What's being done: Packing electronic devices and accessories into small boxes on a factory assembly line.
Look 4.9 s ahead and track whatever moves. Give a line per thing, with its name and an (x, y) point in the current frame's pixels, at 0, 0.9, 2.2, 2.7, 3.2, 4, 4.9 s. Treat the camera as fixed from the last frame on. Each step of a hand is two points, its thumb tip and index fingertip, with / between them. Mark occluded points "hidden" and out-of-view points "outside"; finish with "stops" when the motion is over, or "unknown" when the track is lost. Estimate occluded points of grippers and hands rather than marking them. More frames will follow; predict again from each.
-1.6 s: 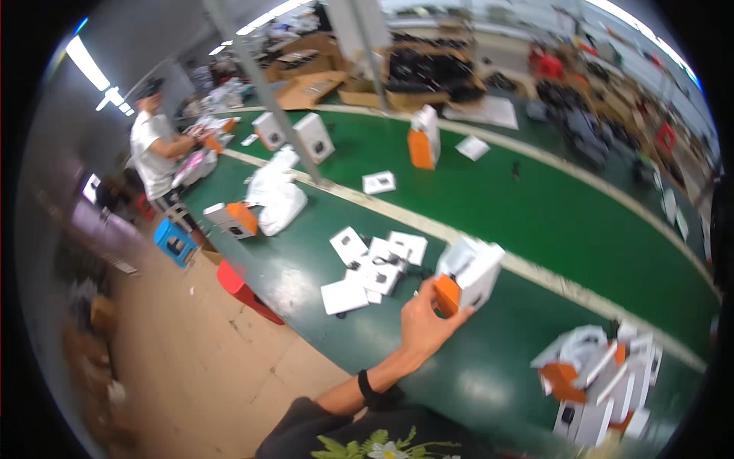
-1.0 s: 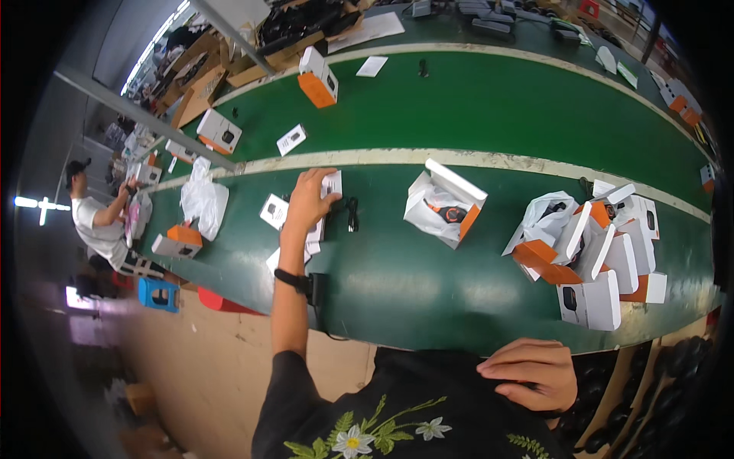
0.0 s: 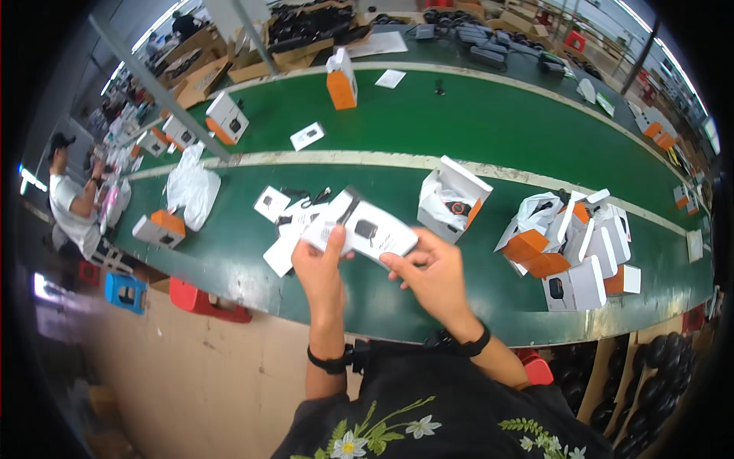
black charging cable: (322, 196) (322, 196) (322, 196) (357, 203) hidden hidden hidden
left hand: (337, 224)/(334, 217) (442, 231)/(430, 157) (435, 238)/(430, 169) (338, 215)/(357, 209) (446, 242)/(457, 226) (441, 207)/(433, 159) (433, 236)/(452, 213)
right hand: (390, 258)/(395, 234) (477, 210)/(483, 205) (460, 217)/(460, 209) (496, 234)/(488, 195) (461, 238)/(497, 186) (460, 239)/(462, 208) (451, 242)/(462, 212)

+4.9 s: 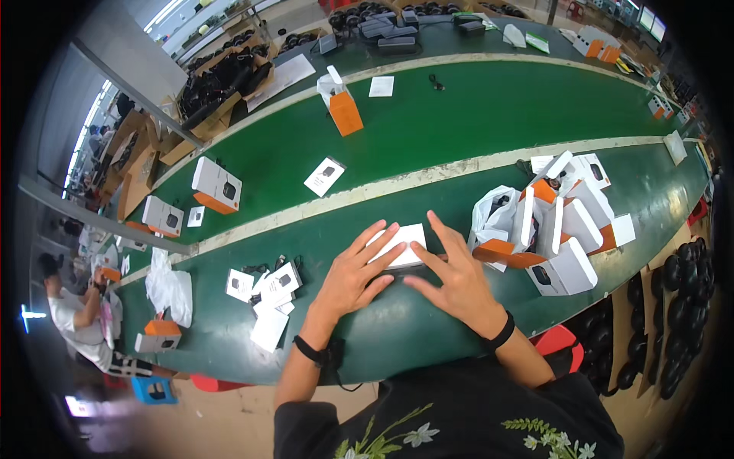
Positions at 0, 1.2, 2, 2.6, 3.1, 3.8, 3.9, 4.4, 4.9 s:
white and orange smartwatch box: (399, 247) (555, 89) stops
white and orange smartwatch box: (339, 102) (402, 206) (422, 225) (408, 221) (408, 221) (405, 226) (406, 227) (401, 227) (402, 234)
white instruction booklet: (382, 86) (382, 86) (422, 108) (451, 95) (453, 229) (359, 238) (345, 238) (344, 230) (324, 240)
left hand: (396, 273)/(408, 243) (426, 237)/(380, 187) (430, 258)/(409, 206) (385, 213)/(364, 183) (449, 262)/(448, 233) (413, 260)/(394, 225) (411, 263)/(398, 235) (410, 262)/(404, 254) (405, 264)/(398, 255)
right hand: (418, 272)/(417, 242) (502, 87)/(500, 61) (434, 120)/(433, 106) (474, 102)/(478, 89) (486, 253)/(492, 225) (486, 205)/(472, 196) (469, 203)/(454, 194) (437, 219)/(416, 208) (440, 236)/(433, 225)

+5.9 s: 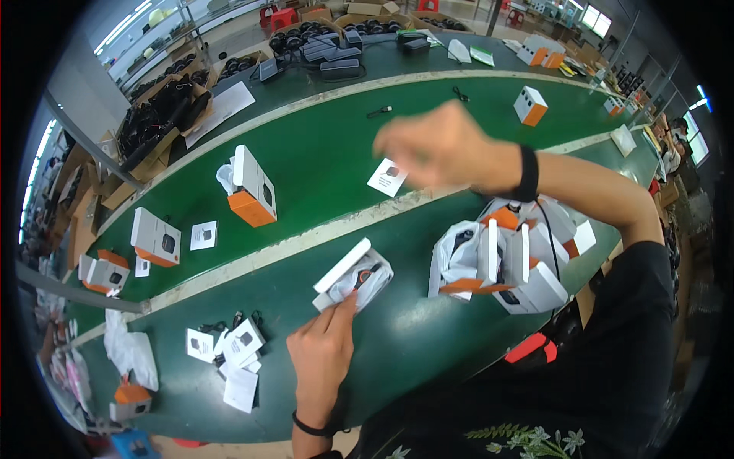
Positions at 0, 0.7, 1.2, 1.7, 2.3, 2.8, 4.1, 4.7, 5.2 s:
white and orange smartwatch box: (356, 277) (360, 287) (363, 277) (356, 287) (353, 275) (354, 282) (445, 87) (548, 113) (548, 113)
white and orange smartwatch box: (249, 187) (249, 187) (249, 187) (249, 187) (249, 187) (249, 187) (326, 153) (434, 307) (490, 296)
white instruction booklet: (388, 177) (388, 177) (388, 177) (388, 177) (388, 177) (388, 177) (388, 177) (388, 177) (486, 147)
black charging cable: (460, 94) (473, 110) (464, 92) (366, 341) (371, 275) hidden hidden hidden hidden
left hand: (355, 313)/(357, 300) (355, 316)/(350, 296) (371, 316)/(362, 296) (397, 325)/(391, 301) (343, 286)/(350, 253) (359, 289)/(344, 256) (345, 186)/(306, 138) (427, 339)/(413, 289) (486, 340)/(463, 272)
right hand: (402, 156)/(395, 149) (472, 109)/(478, 104) (480, 88)/(477, 88) (455, 316)/(444, 313) (441, 284)/(400, 253) (430, 290)/(388, 274) (482, 106)/(477, 65) (495, 131)/(476, 105) (486, 166)/(476, 148)

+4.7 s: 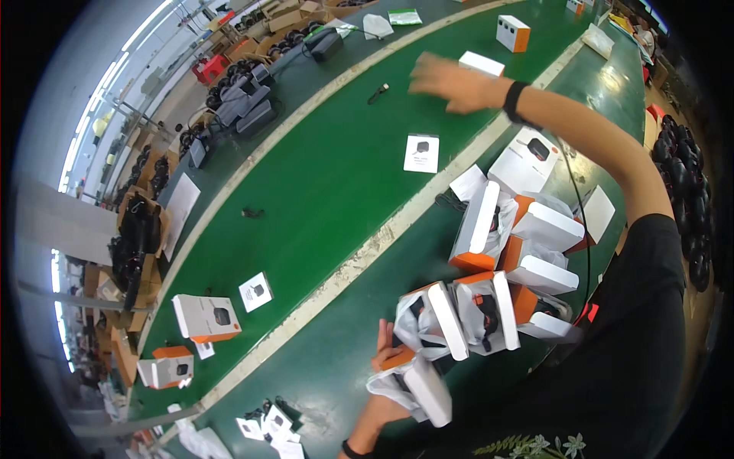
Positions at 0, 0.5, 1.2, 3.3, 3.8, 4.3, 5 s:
white and orange smartwatch box: (411, 388) (476, 358) (471, 365) stops
white and orange smartwatch box: (206, 318) (206, 318) (206, 318) (206, 318) (206, 318) (286, 194) (417, 336)
white instruction booklet: (421, 153) (443, 147) (299, 405) stops
white instruction booklet: (256, 291) (256, 291) (256, 291) (307, 232) (272, 328) (290, 409) (290, 409)
white instruction booklet: (204, 349) (204, 349) (204, 349) (204, 349) (204, 349) (261, 266) (252, 291)
black charging cable: (377, 93) (377, 93) (377, 93) hidden (345, 354) hidden hidden
left hand: (435, 389)/(404, 349) (502, 371)/(455, 315) (347, 358)/(338, 344) (315, 256)/(290, 230) (284, 356)/(257, 338) (274, 321)/(254, 293) (257, 314)/(241, 299)
right hand: (452, 105)/(415, 88) (458, 152)/(438, 136) (369, 203)/(371, 188) unknown

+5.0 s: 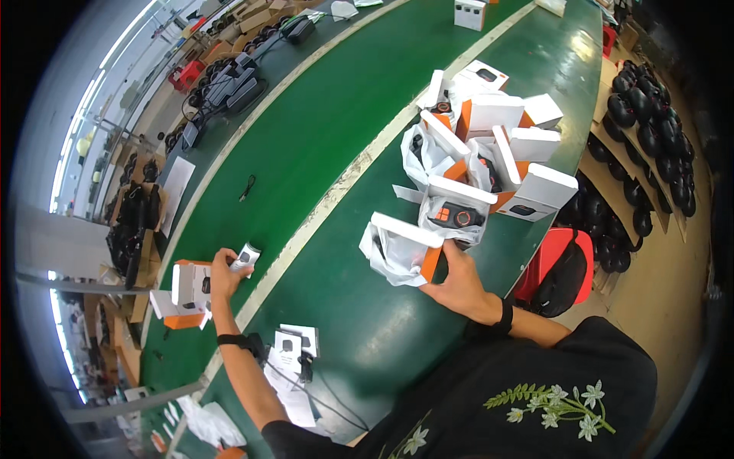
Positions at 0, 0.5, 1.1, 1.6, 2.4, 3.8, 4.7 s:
white and orange smartwatch box: (401, 249) (436, 192) (437, 187) (437, 187) hidden hidden hidden
white and orange smartwatch box: (193, 285) (193, 285) (193, 285) (208, 261) (369, 218) stops
white and orange smartwatch box: (174, 310) (174, 310) (174, 310) (174, 310) (174, 310) (364, 255) (373, 271)
white instruction booklet: (244, 258) (288, 373) stops
white instruction booklet: hidden hidden (211, 299) (211, 299) (211, 299) (211, 299) (246, 266)
black charging cable: (247, 187) (247, 187) (275, 215) (291, 304) (327, 416) stops
black charging cable: hidden (169, 317) (169, 317) (169, 317) (169, 317) (217, 228) hidden
left hand: (250, 269)/(235, 255) (264, 347)/(237, 335) (279, 223)/(275, 221) (240, 251)/(201, 249) (394, 242)/(339, 220) (219, 232)/(205, 229) (259, 276)/(232, 254)
right hand: (417, 275)/(433, 238) (450, 226)/(468, 187) (472, 240)/(474, 226) (442, 267)/(434, 252) (442, 225)/(455, 187) (405, 298)/(411, 233) (418, 277)/(422, 254)

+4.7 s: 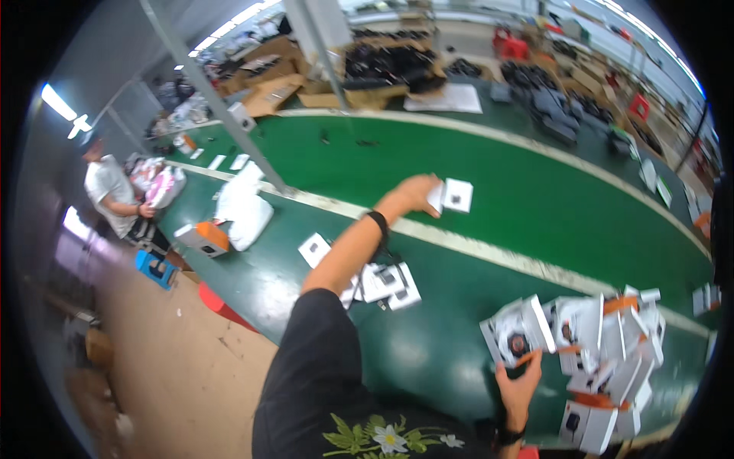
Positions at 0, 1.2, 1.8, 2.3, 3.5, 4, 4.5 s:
white and orange smartwatch box: (518, 334) (532, 324) (532, 324) (526, 318) (524, 312) (535, 316) (525, 315)
white instruction booklet: (435, 197) hidden (402, 246) stops
white instruction booklet: (458, 195) (482, 207) (555, 373) (543, 324) (519, 312) (542, 306) (529, 303)
left hand: (435, 215)/(443, 181) (467, 213)/(469, 196) (500, 370)/(524, 336) (496, 334)/(511, 323) (490, 335)/(496, 333) (516, 351)/(529, 322) (506, 349)/(505, 336)
right hand: (501, 365)/(522, 361) (537, 387)/(544, 375) (566, 384)/(568, 366) (557, 345)/(561, 327) (523, 337)/(529, 320) (555, 333)/(557, 323) (542, 326)/(543, 315)

